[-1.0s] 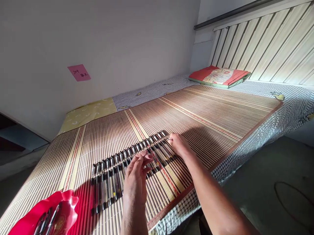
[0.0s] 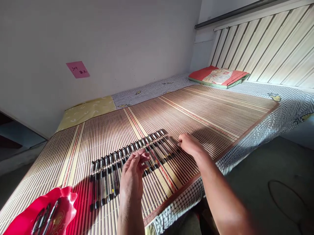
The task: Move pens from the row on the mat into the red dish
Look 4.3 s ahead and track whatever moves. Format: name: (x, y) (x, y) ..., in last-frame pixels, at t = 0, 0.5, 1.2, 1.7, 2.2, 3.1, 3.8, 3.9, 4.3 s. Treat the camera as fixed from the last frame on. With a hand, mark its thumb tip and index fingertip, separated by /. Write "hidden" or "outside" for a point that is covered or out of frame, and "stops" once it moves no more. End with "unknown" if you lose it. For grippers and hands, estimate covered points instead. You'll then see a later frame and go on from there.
black and clear pen: (44, 218) (44, 218) (44, 218) (44, 218) (44, 218) (44, 218) outside outside (56, 207)
left hand: (141, 152)/(144, 151) (143, 152)/(145, 151) (142, 152)/(145, 151) (142, 152)/(145, 151) (144, 152)/(144, 150) (146, 153)/(147, 168) (53, 221)/outside (59, 220)/outside (64, 212)/(53, 226)
right hand: (180, 144)/(179, 146) (179, 144)/(177, 147) (179, 145)/(176, 148) (183, 144)/(177, 147) (176, 145)/(176, 146) (175, 133)/(181, 138) (179, 129)/(182, 132) stops

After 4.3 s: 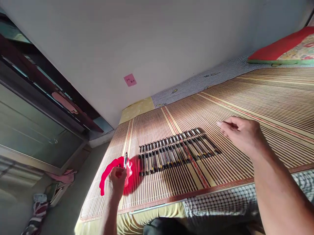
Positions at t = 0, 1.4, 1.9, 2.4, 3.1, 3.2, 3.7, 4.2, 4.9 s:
black and clear pen: (125, 163) (166, 136) (167, 136) (169, 135) (168, 136) (167, 136) (171, 137) (179, 136) (182, 140)
clear and black pen cap: (126, 156) (212, 120) (202, 127) stops
left hand: (127, 169)/(123, 173) (170, 136)/(167, 140) (172, 137)/(170, 140) (173, 137)/(171, 140) (172, 137)/(172, 140) (172, 136)/(172, 141) (181, 140)/(179, 141) (186, 140)/(189, 147) (188, 141)/(190, 150)
right hand: (218, 124)/(221, 129) (210, 123)/(210, 122) (201, 126)/(202, 124) (204, 126)/(201, 126) (203, 126)/(202, 126) (201, 123)/(200, 124) (177, 132)/(179, 134) (182, 131)/(182, 134) (185, 132)/(184, 136)

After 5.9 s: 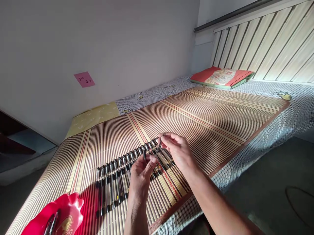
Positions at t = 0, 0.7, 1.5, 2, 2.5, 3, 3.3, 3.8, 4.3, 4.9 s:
black and clear pen: (145, 159) (148, 161) (182, 148) (183, 147) (189, 150) (184, 149) (184, 149) (183, 148) stops
left hand: (155, 157)/(155, 161) (143, 154)/(148, 155) (136, 154)/(141, 151) (135, 154)/(140, 152) (133, 154)/(139, 152) (135, 154)/(141, 152) stops
right hand: (160, 136)/(159, 136) (146, 159)/(144, 157) (177, 144)/(177, 147) (177, 140)/(177, 143) (189, 148)/(189, 150) (188, 150)/(186, 153) (188, 148)/(185, 152) (188, 147)/(183, 149) (180, 148)/(182, 149) (182, 147)/(182, 148)

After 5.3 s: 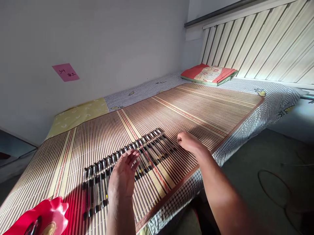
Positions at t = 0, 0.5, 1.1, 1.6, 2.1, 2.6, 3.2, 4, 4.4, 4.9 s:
black and clear pen: (30, 229) (30, 229) (30, 229) (30, 229) (30, 229) (30, 229) (30, 229) outside (147, 156) (149, 158)
clear and black pen cap: hidden hidden hidden hidden hidden hidden hidden (1, 228) (152, 144) (151, 142)
left hand: (125, 153)/(131, 150) (126, 152)/(131, 150) (126, 153)/(132, 150) (127, 153)/(132, 150) (127, 153)/(133, 150) (128, 152)/(133, 150) (98, 188)/(102, 185) outside (144, 155)/(142, 158) (151, 154)/(150, 162)
right hand: (180, 143)/(179, 146) (177, 151)/(178, 146) (177, 150)/(177, 146) (174, 143)/(175, 144) (174, 144)/(172, 147) (173, 142)/(171, 145) (172, 136)/(173, 139) (174, 127)/(173, 130) (146, 140)/(146, 145) (139, 148)/(144, 148)

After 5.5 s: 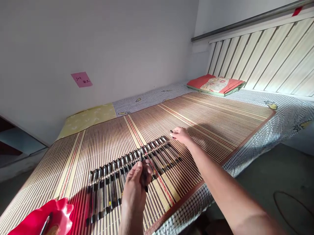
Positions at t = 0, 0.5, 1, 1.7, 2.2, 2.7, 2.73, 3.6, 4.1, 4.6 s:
black and clear pen: (144, 172) (144, 170) (145, 170) (146, 170) (142, 168) (143, 167) (145, 167) (148, 175) (147, 170) (151, 171)
left hand: (144, 161)/(148, 162) (146, 161)/(149, 163) (146, 162)/(149, 164) (149, 161)/(149, 167) (148, 164)/(147, 167) (147, 163)/(149, 169) (148, 163)/(151, 170) (151, 163)/(154, 174) (152, 164)/(150, 172) (156, 166)/(158, 174)
right hand: (171, 135)/(171, 134) (168, 137)/(167, 134) (167, 136)/(166, 135) (165, 133)/(164, 134) (142, 153)/(145, 158) (144, 151)/(145, 156) (144, 151)/(145, 156) (149, 151)/(146, 156) (149, 153)/(148, 156) (152, 149)/(151, 153)

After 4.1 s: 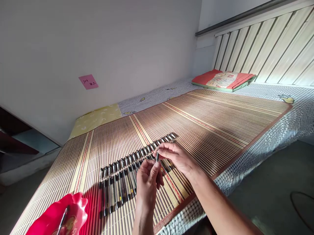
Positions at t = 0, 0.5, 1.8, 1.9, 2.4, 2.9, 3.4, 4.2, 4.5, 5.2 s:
black and clear pen: (156, 165) (160, 165) (161, 164) (161, 164) (159, 162) (155, 162) (156, 160) (160, 160) (158, 160) (167, 154)
left hand: (160, 161)/(158, 168) (163, 162)/(165, 170) (163, 162)/(166, 164) (163, 162)/(165, 165) (160, 160)/(163, 166) (157, 161)/(160, 166) (158, 159)/(157, 154) (161, 161)/(162, 157) (160, 161)/(159, 156) (164, 164)/(166, 163)
right hand: (156, 150)/(155, 153) (160, 146)/(158, 150) (163, 143)/(162, 144) (162, 144)/(161, 145) (161, 147)/(158, 149) (153, 154)/(155, 155) (159, 144)/(158, 150) (166, 143)/(164, 144) (161, 147)/(162, 148) (172, 134)/(175, 133)

